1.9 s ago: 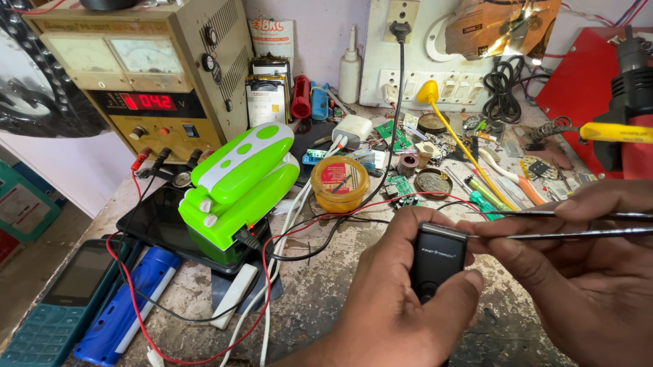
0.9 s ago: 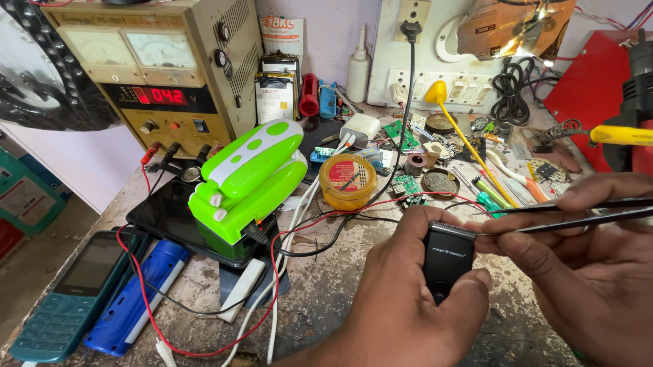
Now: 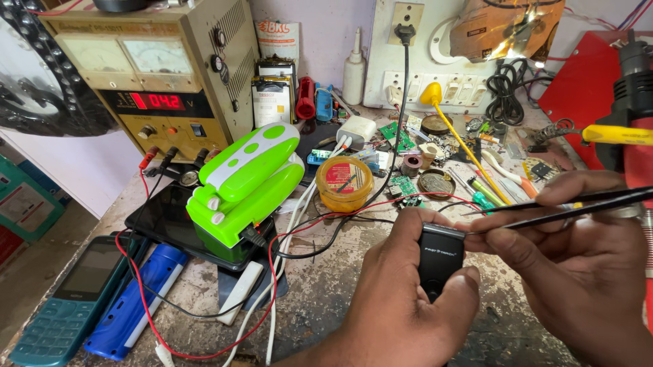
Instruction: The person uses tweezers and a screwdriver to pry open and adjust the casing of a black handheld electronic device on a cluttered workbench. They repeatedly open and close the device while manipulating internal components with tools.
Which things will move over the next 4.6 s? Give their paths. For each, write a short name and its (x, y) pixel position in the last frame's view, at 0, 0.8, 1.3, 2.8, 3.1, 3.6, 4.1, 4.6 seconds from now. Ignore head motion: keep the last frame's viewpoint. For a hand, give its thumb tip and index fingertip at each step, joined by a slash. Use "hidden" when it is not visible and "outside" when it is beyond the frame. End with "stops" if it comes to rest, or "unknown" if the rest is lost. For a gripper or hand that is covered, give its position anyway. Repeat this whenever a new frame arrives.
black hair trimmer: (439, 270) outside (559, 324) (533, 285) (555, 282) (525, 284) (511, 297) (501, 302)
left hand: (473, 267)/(453, 230) outside/(641, 196) (459, 209)/(501, 160) (428, 196)/(470, 147) (448, 190)/(478, 137) (453, 223)/(467, 149) (504, 262)/(516, 193) (495, 257)/(512, 209)
right hand: (505, 227)/(542, 193) outside outside/(531, 253) (522, 334)/(507, 246) (552, 315)/(515, 236) (539, 264)/(485, 249) (516, 266)/(471, 269) (499, 257)/(474, 298)

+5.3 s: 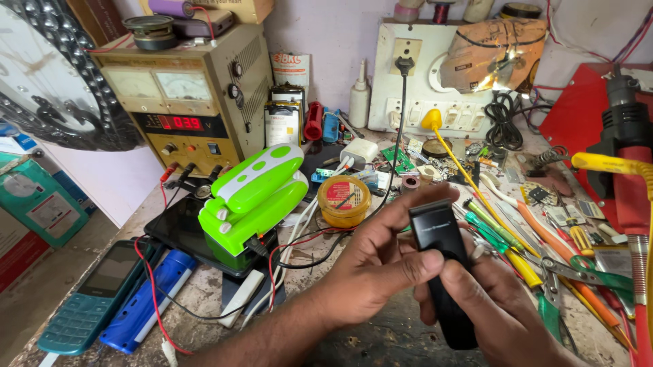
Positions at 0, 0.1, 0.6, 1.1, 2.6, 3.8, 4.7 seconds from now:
black hair trimmer: (447, 271) (444, 271) (450, 266) (461, 281) (438, 270) (448, 236) (447, 240)
left hand: (430, 260)/(445, 196) (431, 263)/(435, 186) (435, 275)/(455, 232) (447, 291)/(453, 245) (422, 250)/(431, 216) (397, 226)/(404, 163) (380, 217)/(411, 175)
right hand: (453, 269)/(427, 253) (456, 274)/(427, 248) (461, 279)/(435, 253) (492, 255)/(430, 267) (466, 264)/(415, 249) (429, 266)/(456, 232) (429, 260)/(462, 229)

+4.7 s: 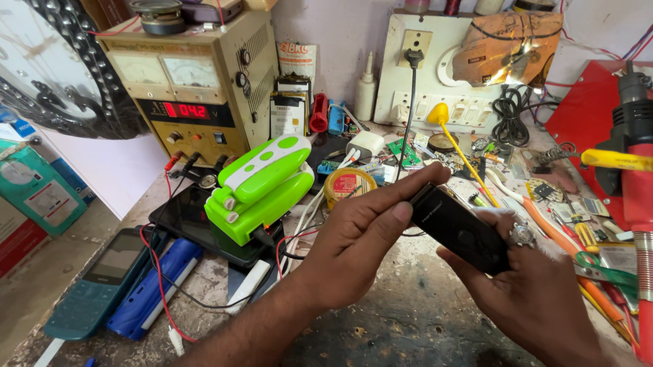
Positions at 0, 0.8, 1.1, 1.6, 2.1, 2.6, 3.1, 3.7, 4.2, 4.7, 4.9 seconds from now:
black hair trimmer: (464, 234) (467, 233) (463, 233) (457, 236) (448, 237) (464, 238) (460, 241) (454, 249) (450, 255) (461, 243) (467, 230)
left hand: (404, 212)/(433, 171) (418, 207)/(414, 190) (408, 196)/(410, 185) (400, 191)/(401, 177) (393, 188)/(393, 170) (409, 233)/(409, 182) (404, 235)/(399, 200) (398, 244)/(396, 208) (393, 249)/(388, 216) (409, 240)/(391, 195) (400, 203)/(410, 169)
right hand: (444, 254)/(477, 224) (479, 256)/(480, 205) (469, 256)/(480, 205) (451, 265)/(467, 211) (446, 268)/(460, 214) (471, 272)/(466, 228) (467, 274)/(462, 223) (453, 277)/(449, 231) (448, 282)/(448, 238) (465, 276)/(472, 251) (470, 263)/(471, 219)

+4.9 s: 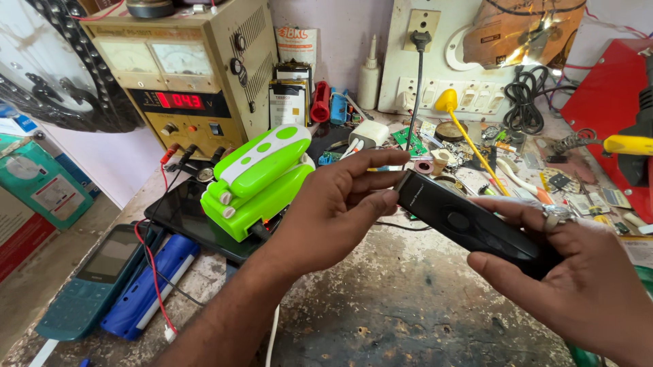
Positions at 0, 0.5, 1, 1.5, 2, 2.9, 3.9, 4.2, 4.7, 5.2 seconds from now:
black hair trimmer: (475, 227) (471, 229) (488, 221) (441, 255) (456, 284) (482, 259) (467, 291) (453, 304) (468, 245) (461, 257)
left hand: (395, 196)/(408, 156) (386, 196)/(407, 177) (413, 210)/(422, 151) (402, 204)/(411, 179) (423, 230)/(433, 204) (424, 228)/(432, 188) (448, 262)/(441, 235) (449, 258)/(449, 234) (432, 241)/(442, 176) (441, 252)/(442, 167)
right hand: (478, 265)/(479, 213) (474, 267)/(476, 216) (508, 244)/(483, 215) (478, 245)/(460, 185) (462, 258)/(449, 202) (474, 278)/(469, 226) (432, 308)/(458, 232) (447, 308)/(460, 230) (456, 294)/(455, 259) (485, 258)/(455, 262)

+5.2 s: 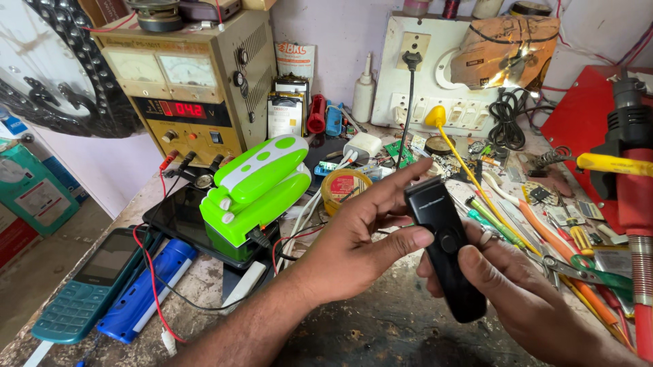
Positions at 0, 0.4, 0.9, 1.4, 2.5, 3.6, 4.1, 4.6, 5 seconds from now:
black hair trimmer: (447, 249) (448, 253) (470, 241) (472, 242) (456, 254) (401, 240) (410, 245) (416, 238) (413, 239)
left hand: (428, 241)/(429, 163) (433, 243)/(446, 179) (413, 228)/(423, 191) (420, 228)/(416, 205) (452, 231)/(467, 221) (432, 236)/(402, 212) (443, 240)/(413, 223) (453, 247)/(426, 212) (452, 239)/(422, 212)
right hand: (469, 252)/(441, 257) (456, 263)/(430, 265) (455, 264)/(455, 230) (448, 262)/(461, 214) (463, 249)/(441, 260) (405, 230)/(383, 245) (416, 231)/(394, 240) (422, 230)/(397, 239) (421, 222)/(394, 240)

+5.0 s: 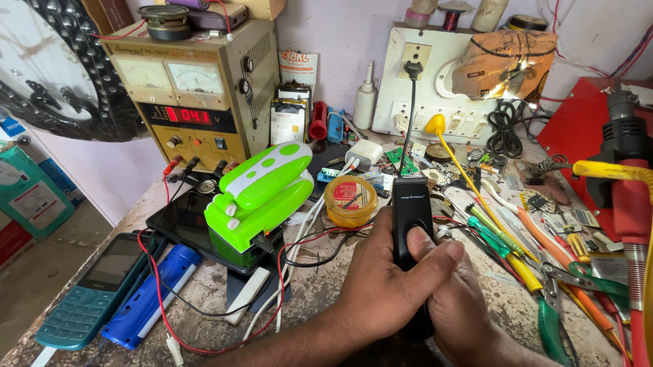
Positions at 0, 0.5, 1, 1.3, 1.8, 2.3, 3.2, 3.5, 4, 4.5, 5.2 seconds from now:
black hair trimmer: (414, 253) (413, 254) (413, 253) (411, 251) (416, 251) (432, 264) (432, 250) stops
left hand: (452, 254)/(424, 227) (451, 245)/(424, 237) (450, 246)/(422, 230) (449, 247)/(422, 228) (455, 254)/(422, 226) (474, 297)/(434, 229) (409, 226)/(441, 202) (409, 229)/(443, 207) (407, 228)/(440, 203) stops
right hand: (422, 235)/(395, 252) (423, 229)/(401, 240) (422, 230)/(398, 241) (421, 232)/(394, 240) (425, 235)/(403, 248) (431, 261)/(408, 266) (434, 243)/(411, 254) (435, 245)/(413, 247) (434, 240)/(409, 251) (434, 242)/(409, 250) (435, 242)/(409, 262)

